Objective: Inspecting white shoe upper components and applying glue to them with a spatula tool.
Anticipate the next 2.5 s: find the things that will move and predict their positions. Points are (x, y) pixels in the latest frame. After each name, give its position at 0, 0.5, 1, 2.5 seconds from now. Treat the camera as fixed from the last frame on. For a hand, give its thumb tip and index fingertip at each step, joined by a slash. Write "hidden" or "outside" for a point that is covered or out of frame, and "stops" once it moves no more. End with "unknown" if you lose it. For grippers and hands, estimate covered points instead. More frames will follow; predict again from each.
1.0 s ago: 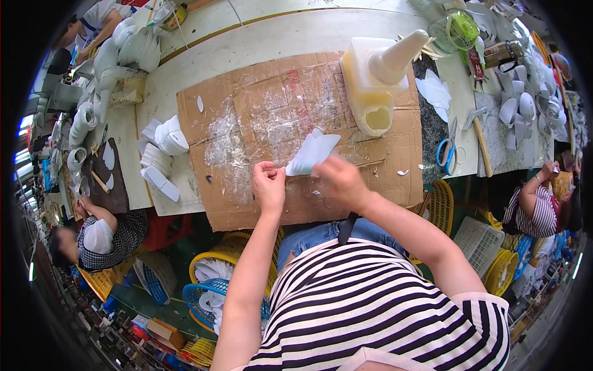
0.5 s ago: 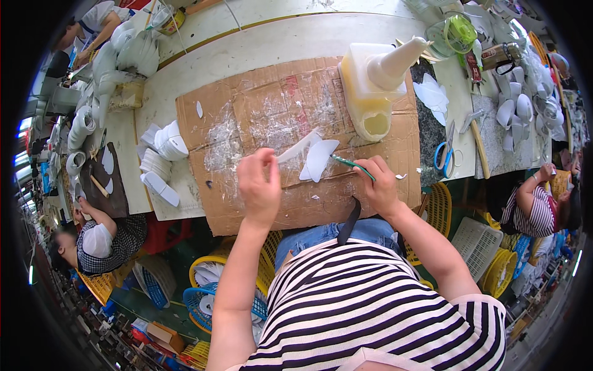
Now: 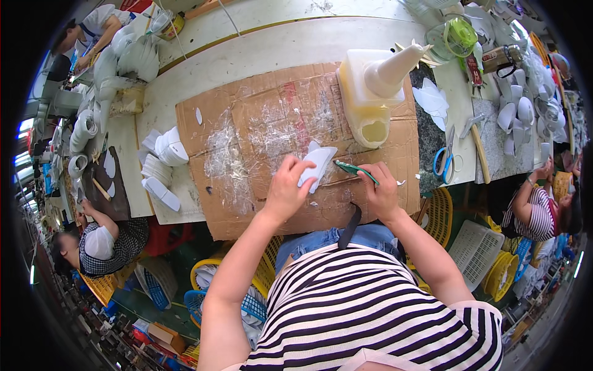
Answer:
white shoe upper piece: (317, 165) (322, 158) (327, 154) hidden
left hand: (311, 179)/(310, 165) (314, 146)/(312, 136) (316, 146)/(317, 137) (324, 152)/(321, 146)
right hand: (362, 172)/(363, 169) (365, 169)/(364, 166) (366, 170)/(365, 168) (370, 160)/(369, 159)

